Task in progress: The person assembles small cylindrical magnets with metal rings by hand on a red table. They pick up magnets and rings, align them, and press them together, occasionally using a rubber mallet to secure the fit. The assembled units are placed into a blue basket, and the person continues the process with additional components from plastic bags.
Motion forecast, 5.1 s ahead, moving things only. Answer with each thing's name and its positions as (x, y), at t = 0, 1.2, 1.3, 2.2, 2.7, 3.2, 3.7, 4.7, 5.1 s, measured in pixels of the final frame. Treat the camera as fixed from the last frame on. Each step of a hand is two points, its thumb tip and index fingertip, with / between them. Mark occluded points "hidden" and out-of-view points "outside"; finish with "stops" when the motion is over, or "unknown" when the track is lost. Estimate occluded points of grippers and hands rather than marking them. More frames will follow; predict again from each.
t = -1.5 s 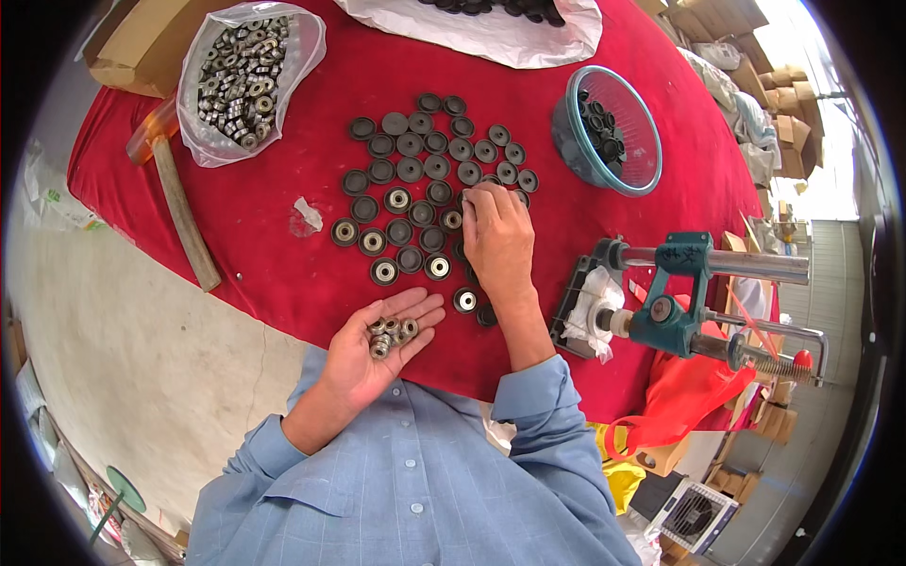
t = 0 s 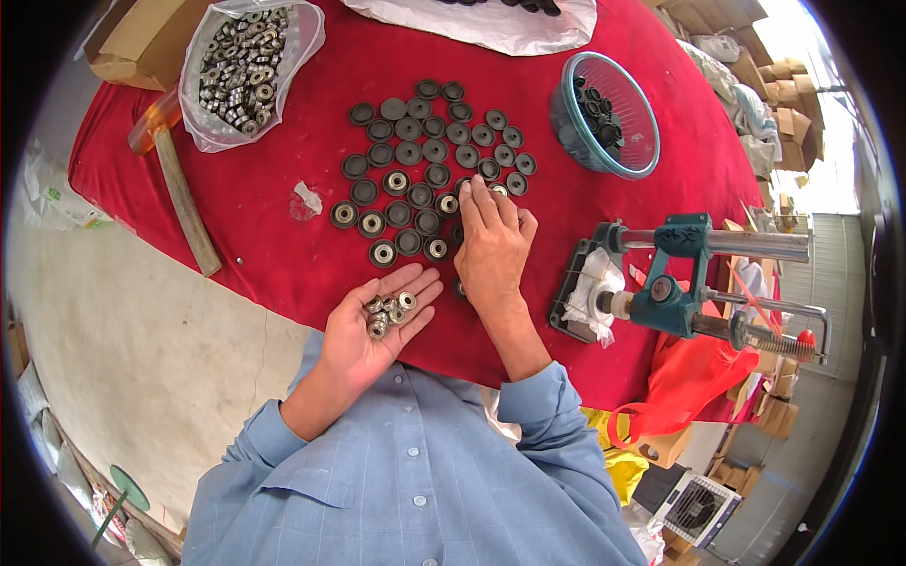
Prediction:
left hand: (376, 280)/(418, 268) (379, 284)/(420, 280) (379, 283)/(422, 280) (355, 273)/(401, 280) (377, 273)/(428, 280) (377, 273)/(428, 280) (377, 271)/(429, 274) (376, 286)/(406, 279) (379, 288)/(408, 280)
right hand: (471, 221)/(467, 190) (519, 204)/(517, 182) (522, 212)/(517, 185) (388, 324)/(374, 301) (537, 170)/(539, 157) (537, 189)/(528, 160) (540, 192)/(535, 161) (508, 165)/(519, 153) (506, 165)/(507, 152)

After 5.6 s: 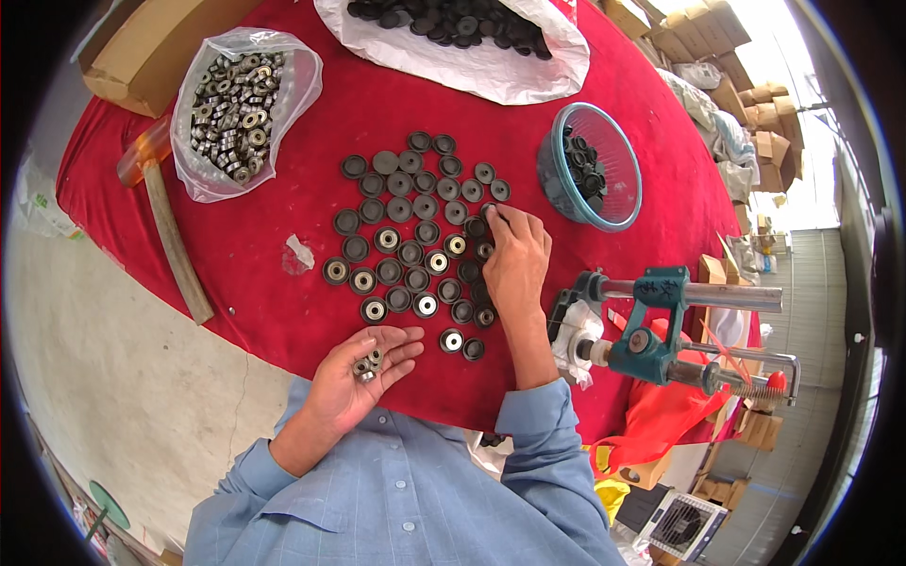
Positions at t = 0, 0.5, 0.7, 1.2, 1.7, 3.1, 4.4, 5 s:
left hand: (370, 337)/(401, 330) (352, 325)/(398, 315) (352, 325)/(396, 318) (363, 331)/(401, 328) (364, 330)/(403, 329) (361, 330)/(403, 324) (353, 328)/(401, 316) (354, 324)/(405, 322)
right hand: (498, 238)/(493, 209) (391, 363)/(379, 336) (383, 372)/(370, 351) (460, 217)/(466, 205) (464, 237)/(460, 211) (430, 215)/(433, 198) (410, 322)/(400, 286) (411, 241)/(419, 225)

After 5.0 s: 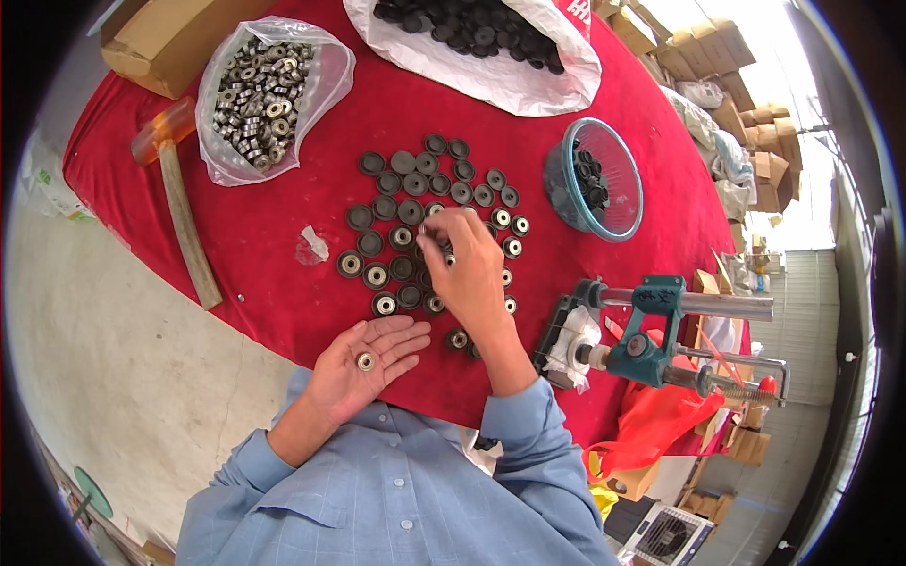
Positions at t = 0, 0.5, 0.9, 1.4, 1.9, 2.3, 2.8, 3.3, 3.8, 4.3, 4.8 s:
silver metal ring: (422, 229) (416, 221) (412, 215) (438, 211) stops
silver metal ring: hidden hidden hidden hidden (526, 200) hidden hidden hidden (505, 193) hidden hidden
left hand: (363, 319)/(411, 320) (365, 320)/(416, 325) (366, 320)/(416, 325) (332, 309)/(382, 310) (301, 201)/(319, 175) (276, 106)/(268, 80) (282, 98)/(275, 66) (284, 98)/(278, 71) (283, 98)/(276, 75) (283, 96)/(277, 75) (280, 63)/(269, 59)
right hand: (423, 241)/(432, 226) (420, 236)/(414, 209) (425, 252)/(418, 220) (375, 353)/(366, 318) (519, 204)/(530, 194) (504, 198)/(507, 189) (503, 214)/(501, 193) (503, 218)/(503, 188) (508, 223)/(507, 189) (491, 215)/(498, 193) (490, 207)/(494, 190)

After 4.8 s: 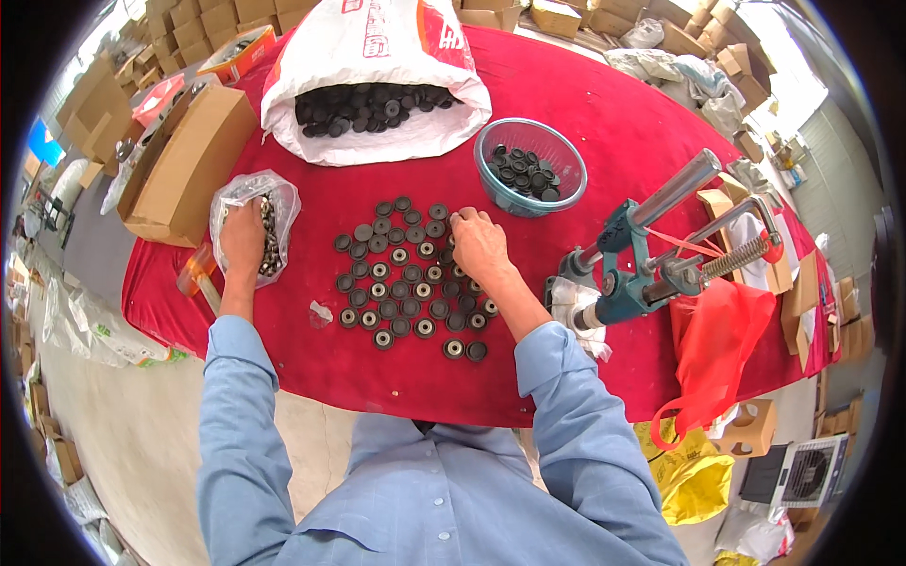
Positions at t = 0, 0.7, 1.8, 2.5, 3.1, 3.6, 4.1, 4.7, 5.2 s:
handful of silver metal rings: hidden (353, 309) (369, 352) (386, 382) stops
silver metal ring: hidden hidden hidden hidden hidden hidden hidden (391, 324) (449, 214)
left hand: (258, 201)/(251, 200) (333, 279)/(346, 278) (359, 320)/(377, 317) (381, 354)/(396, 361) (382, 350)/(398, 359) (378, 353)/(395, 352) (373, 358)/(390, 349) (374, 359)/(399, 346) (374, 361)/(397, 351)
right hand: (460, 238)/(458, 223) (370, 308)/(371, 293) (406, 245)/(403, 235) (398, 257)/(386, 246) (383, 236)/(370, 224) (389, 209)/(380, 202) (388, 370)/(371, 355) (395, 325)/(381, 309) (452, 215)/(447, 206)

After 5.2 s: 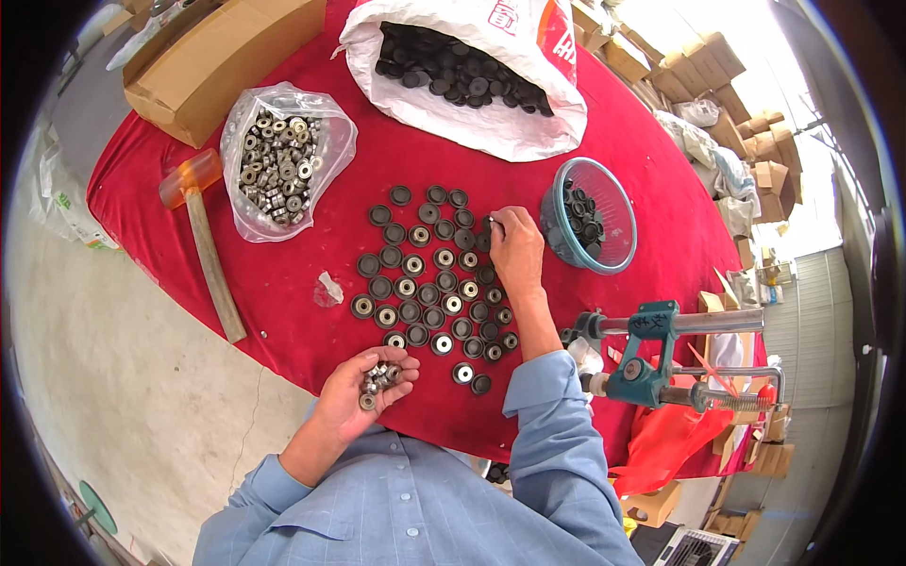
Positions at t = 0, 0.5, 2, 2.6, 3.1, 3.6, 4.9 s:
right hand: (495, 226)/(495, 215) (496, 240)/(490, 224) (485, 246)/(486, 238) (493, 269)/(487, 243) (491, 267)/(486, 246) (496, 270)/(488, 246) (471, 245)/(469, 232)

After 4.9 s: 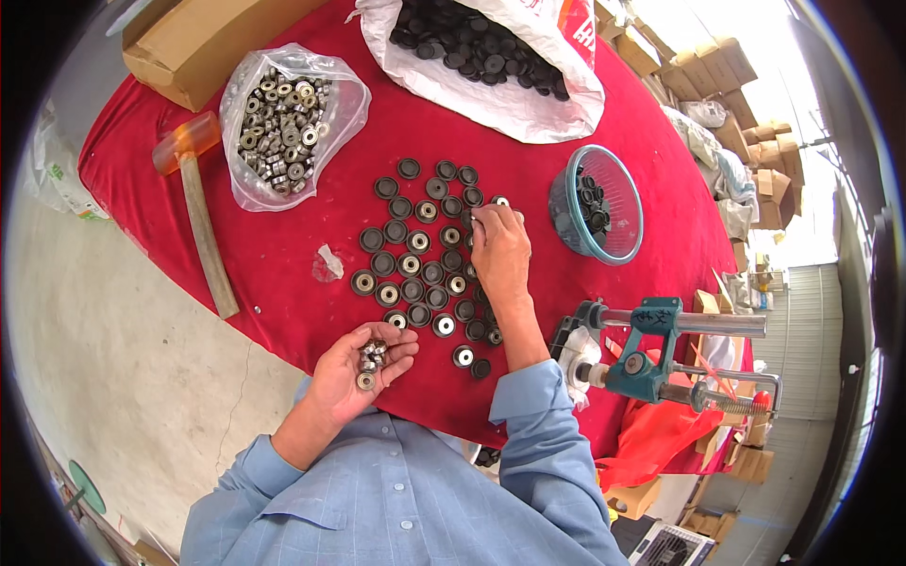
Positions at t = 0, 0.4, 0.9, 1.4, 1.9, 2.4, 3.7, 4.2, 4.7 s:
clear plastic bag of metal rings: (290, 126) (290, 126) (290, 126) (290, 126) (290, 126) (290, 126) (290, 126) (290, 126) (301, 81)
handful of silver metal rings: (371, 362) (373, 363) (371, 360) (368, 349) (368, 355) (370, 363) (318, 292) hidden hidden
left hand: (363, 328)/(391, 329) (366, 327)/(392, 332) (364, 324)/(390, 329) (358, 315)/(398, 303) (360, 320)/(391, 314) (362, 322)/(389, 328) (315, 254)/(334, 254) (322, 160)/(295, 140) (269, 57)/(254, 63)
right hand: (478, 224)/(477, 211) (483, 245)/(474, 220) (476, 257)/(472, 220) (464, 271)/(456, 243) (397, 339)/(392, 325) (443, 191)/(444, 183) (454, 224)/(450, 191) (509, 358)/(508, 344) (487, 378)/(486, 364)

